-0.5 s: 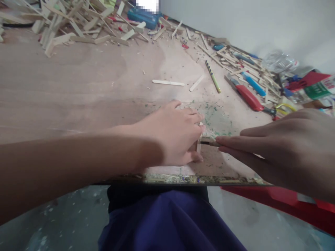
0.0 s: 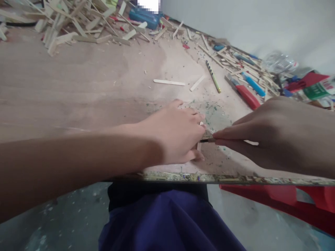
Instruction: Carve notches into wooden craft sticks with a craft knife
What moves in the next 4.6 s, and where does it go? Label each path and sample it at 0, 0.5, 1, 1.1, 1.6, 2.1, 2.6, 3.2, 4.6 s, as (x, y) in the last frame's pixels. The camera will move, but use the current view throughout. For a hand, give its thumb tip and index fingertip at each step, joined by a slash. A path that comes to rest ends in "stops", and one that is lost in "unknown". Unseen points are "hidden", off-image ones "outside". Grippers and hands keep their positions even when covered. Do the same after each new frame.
craft knife with olive handle: (220, 141) (227, 138) (264, 140) (280, 146) (257, 131) (247, 130) (245, 129) (246, 129) (251, 121)
left hand: (199, 152)/(195, 135) (203, 158)/(200, 132) (203, 159)/(199, 129) (201, 160)/(197, 129) (200, 157)/(196, 129) (201, 155)/(192, 133) (203, 157)/(192, 135) (202, 157)/(191, 136) (202, 154)/(190, 138)

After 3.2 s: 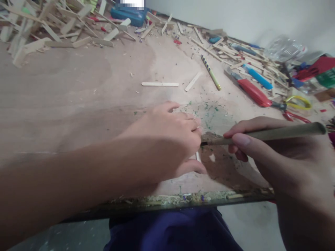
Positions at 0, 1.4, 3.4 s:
craft knife with olive handle: (258, 136) (266, 128) hidden
left hand: (205, 168)/(190, 143) (205, 164)/(189, 145) (199, 163)/(188, 142)
right hand: (224, 133)/(225, 137) (231, 131)/(232, 135) unknown

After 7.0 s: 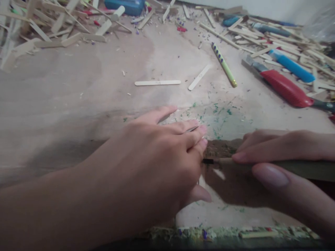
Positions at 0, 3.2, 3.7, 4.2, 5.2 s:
craft knife with olive handle: (285, 167) hidden (308, 169) (284, 161) (253, 166)
wooden craft stick: (202, 176) hidden (202, 169) (203, 167) (202, 166)
left hand: (211, 181)/(202, 152) (212, 193)/(194, 162) (211, 188)/(203, 145) (210, 188)/(194, 155) (211, 184)/(200, 147)

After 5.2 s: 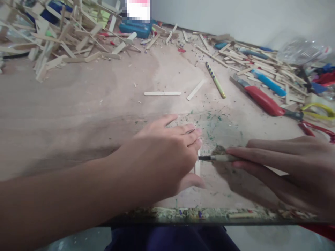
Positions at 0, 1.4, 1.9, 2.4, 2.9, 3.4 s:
craft knife with olive handle: (234, 158) (231, 156) (234, 159) (231, 165) (231, 168) (243, 159)
wooden craft stick: (198, 162) (202, 157) (210, 164) (207, 173) (209, 172) (209, 170)
left hand: (204, 176)/(196, 147) (200, 173)/(206, 143) (186, 148)/(184, 162) (181, 148)/(177, 166) (181, 149)/(178, 167) (187, 150)/(184, 167)
right hand: (239, 167)/(223, 164) (233, 156)/(214, 152) (236, 159)/(219, 160) (236, 166)/(220, 164) (234, 169)/(218, 166) (251, 163)/(230, 155)

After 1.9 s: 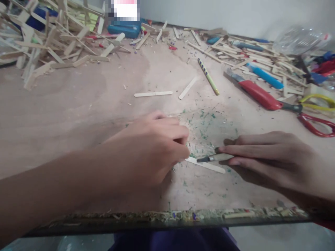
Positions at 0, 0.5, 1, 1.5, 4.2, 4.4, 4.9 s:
craft knife with olive handle: (228, 157) (225, 164) (225, 167) (237, 157) (217, 172) stops
wooden craft stick: (203, 164) (201, 173) (202, 172) (202, 170) (199, 162) stops
left hand: (178, 148)/(177, 163) (174, 149)/(171, 167) (174, 150)/(172, 168) (179, 150)/(177, 168) (199, 179)/(197, 150) (201, 181)/(198, 148) (203, 182)/(198, 148)
right hand: (230, 157)/(213, 158) (230, 164)/(214, 163) (229, 168)/(212, 165) (245, 161)/(223, 154) (249, 182)/(212, 174) (248, 185)/(215, 172) (235, 184)/(217, 169)

